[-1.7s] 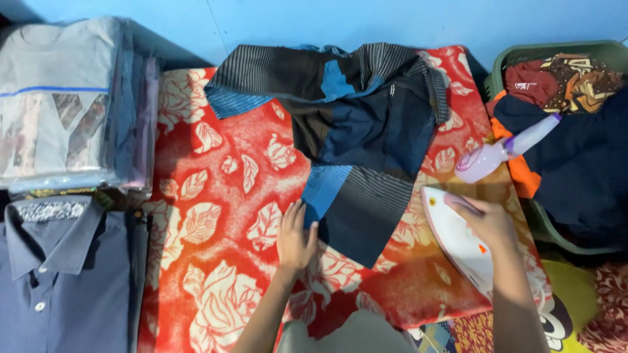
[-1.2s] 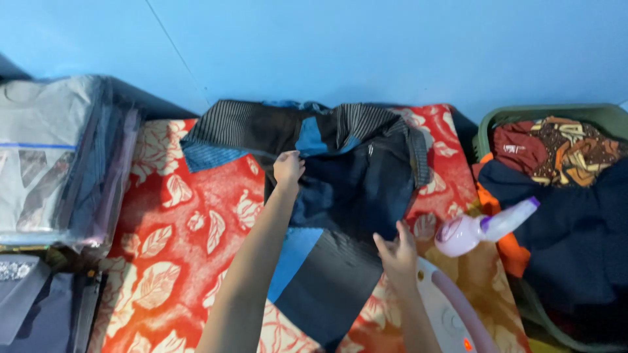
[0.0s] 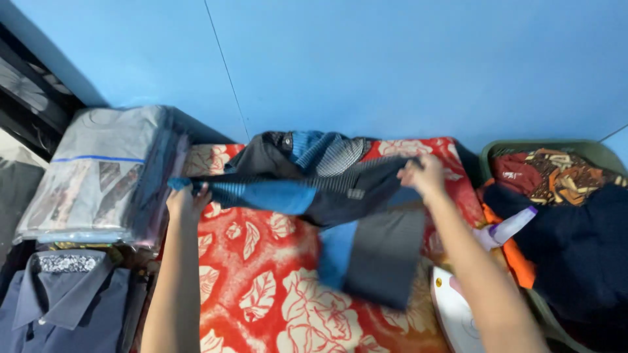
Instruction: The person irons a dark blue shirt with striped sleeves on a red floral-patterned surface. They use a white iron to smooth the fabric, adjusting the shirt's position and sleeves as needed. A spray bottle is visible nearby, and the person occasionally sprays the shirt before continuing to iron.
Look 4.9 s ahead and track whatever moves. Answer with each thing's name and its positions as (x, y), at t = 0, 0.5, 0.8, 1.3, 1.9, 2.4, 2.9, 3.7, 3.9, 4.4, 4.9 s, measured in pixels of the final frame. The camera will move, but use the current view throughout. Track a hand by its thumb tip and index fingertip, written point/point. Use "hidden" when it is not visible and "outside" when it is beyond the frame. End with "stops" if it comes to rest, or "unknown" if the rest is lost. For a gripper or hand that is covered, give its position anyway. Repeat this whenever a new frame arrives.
dark blue shirt with striped sleeves: (334, 201) (354, 189) (339, 213) (340, 214) (333, 209) (335, 214) (331, 217) (343, 211) (339, 215) stops
left hand: (187, 186)/(183, 182) (205, 260)/(245, 265) (266, 283)/(246, 272) (259, 270)/(252, 277) (280, 253)/(270, 251) (274, 289)/(266, 277) (308, 305)/(305, 275) (277, 244)/(271, 241) (281, 259)/(280, 251) outside/(316, 323) outside/(344, 311)
right hand: (411, 161)/(408, 165) (519, 145)/(515, 137) (378, 294)/(403, 285) (382, 261)/(396, 267) (378, 249)/(390, 251) (329, 334)/(337, 333) (315, 296)/(322, 271) (258, 349)/(256, 315) (280, 320)/(279, 319) (351, 314)/(360, 290) (491, 224)/(546, 228)

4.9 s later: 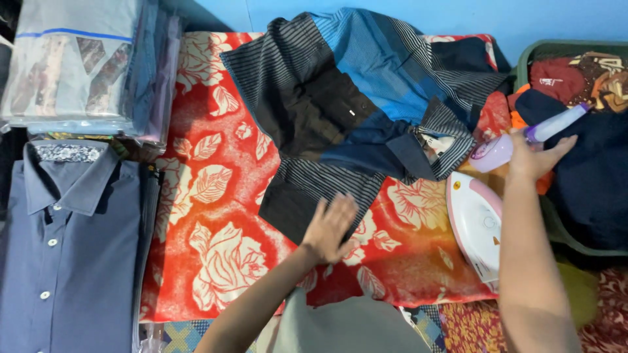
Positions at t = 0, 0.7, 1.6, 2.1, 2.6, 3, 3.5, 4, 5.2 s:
white and pink iron: (478, 227) (478, 227) (478, 227) (478, 227) (478, 227) (464, 236) (371, 217) (340, 200) (334, 190)
purple spray bottle: (523, 140) (495, 162) (398, 338) (548, 200) (531, 161) stops
left hand: (356, 241)/(356, 205) (274, 221)/(249, 202) (250, 224)/(243, 204) (268, 223)/(251, 209) (284, 226)/(256, 212) (283, 224)/(254, 210) (287, 227)/(275, 198) (307, 238)/(284, 209) (303, 234)/(282, 217)
right hand: (516, 131)/(576, 135) (506, 143)/(511, 104) (395, 321)/(389, 294) (594, 181)/(600, 161) (526, 152)/(584, 154) (468, 220)/(479, 220) (355, 201)/(361, 189) (321, 190)/(327, 178) (316, 178)/(323, 164)

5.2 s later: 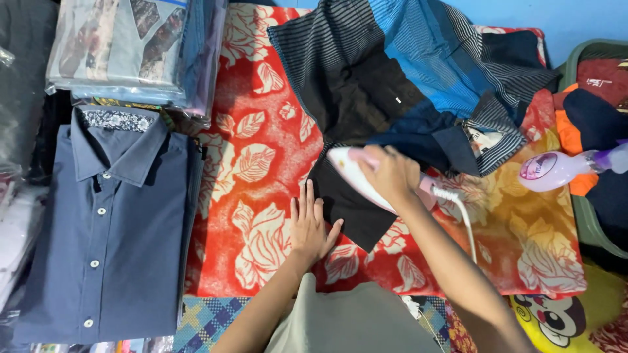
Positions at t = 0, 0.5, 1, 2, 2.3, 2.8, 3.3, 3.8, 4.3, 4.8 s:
white and pink iron: (378, 179) (382, 178) (378, 171) (367, 170) (365, 174) (363, 177) (365, 172) (375, 178) (376, 179) (405, 199)
left hand: (343, 221)/(322, 202) (324, 129)/(318, 132) (323, 133)/(321, 131) (309, 143)/(310, 151) (315, 179)/(308, 184) (310, 184)/(303, 194) stops
right hand: (361, 166)/(369, 152) (363, 158)/(375, 149) (362, 154)/(373, 145) (345, 157)/(358, 145) (343, 163)/(354, 151) (343, 169)/(350, 156) (340, 155)/(354, 146) (360, 158)/(371, 153) (360, 164)/(373, 156) (392, 180)/(402, 175)

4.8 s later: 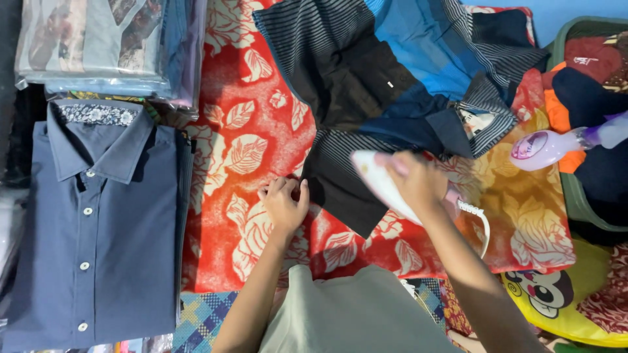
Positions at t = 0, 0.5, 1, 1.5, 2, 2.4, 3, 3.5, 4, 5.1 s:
white and pink iron: (400, 188) (396, 199) (385, 195) (355, 173) (371, 168) (353, 162) (356, 164) (360, 165) (371, 161) (353, 160)
left hand: (306, 181)/(300, 192) (307, 181)/(299, 186) (303, 181)/(296, 189) (300, 188)/(284, 186) (323, 197)/(310, 168) (321, 200)/(303, 173) (322, 204)/(299, 176) stops
right hand: (387, 169)/(397, 163) (380, 183)/(390, 176) (377, 173)/(387, 185) (343, 141)/(351, 155) (366, 134)/(374, 149) (334, 135)/(349, 147) (339, 139)/(354, 147) (343, 140)/(359, 147) (358, 132)/(374, 139) (332, 135)/(350, 140)

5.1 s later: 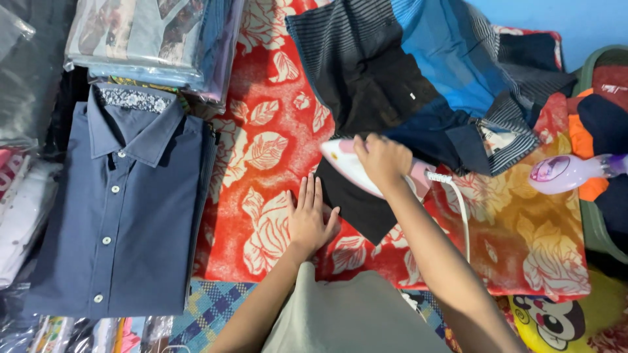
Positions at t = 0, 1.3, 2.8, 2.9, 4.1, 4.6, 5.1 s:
white and pink iron: (375, 169) (348, 203) (364, 185) (377, 186) (383, 186) (369, 174) (367, 169)
left hand: (339, 210)/(319, 179) (265, 191)/(275, 168) stops
right hand: (357, 142)/(374, 149) (325, 186)/(337, 191) (339, 167)/(356, 172) (360, 167)/(377, 171) (365, 166)/(386, 179) (346, 151)/(365, 163) (345, 142)/(363, 152)

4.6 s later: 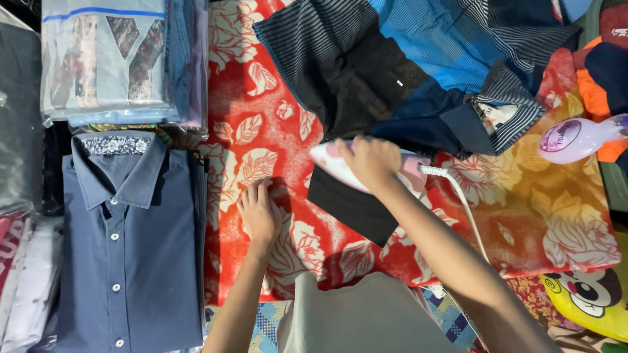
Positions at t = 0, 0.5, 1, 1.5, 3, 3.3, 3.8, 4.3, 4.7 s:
white and pink iron: (367, 166) (364, 161) (369, 171) (364, 171) (420, 178) (402, 176) (383, 164) (374, 162) (367, 163)
left hand: (270, 201)/(273, 183) (271, 199)/(273, 182) (314, 191)/(306, 193) (311, 192)/(309, 199) stops
right hand: (338, 148)/(361, 155) (336, 139)/(357, 145) (341, 156)/(365, 158) (330, 173)/(357, 155) (393, 165)/(427, 160) (371, 168)/(404, 158) (351, 150)/(383, 146) (338, 154)/(370, 142) (332, 154)/(365, 139)

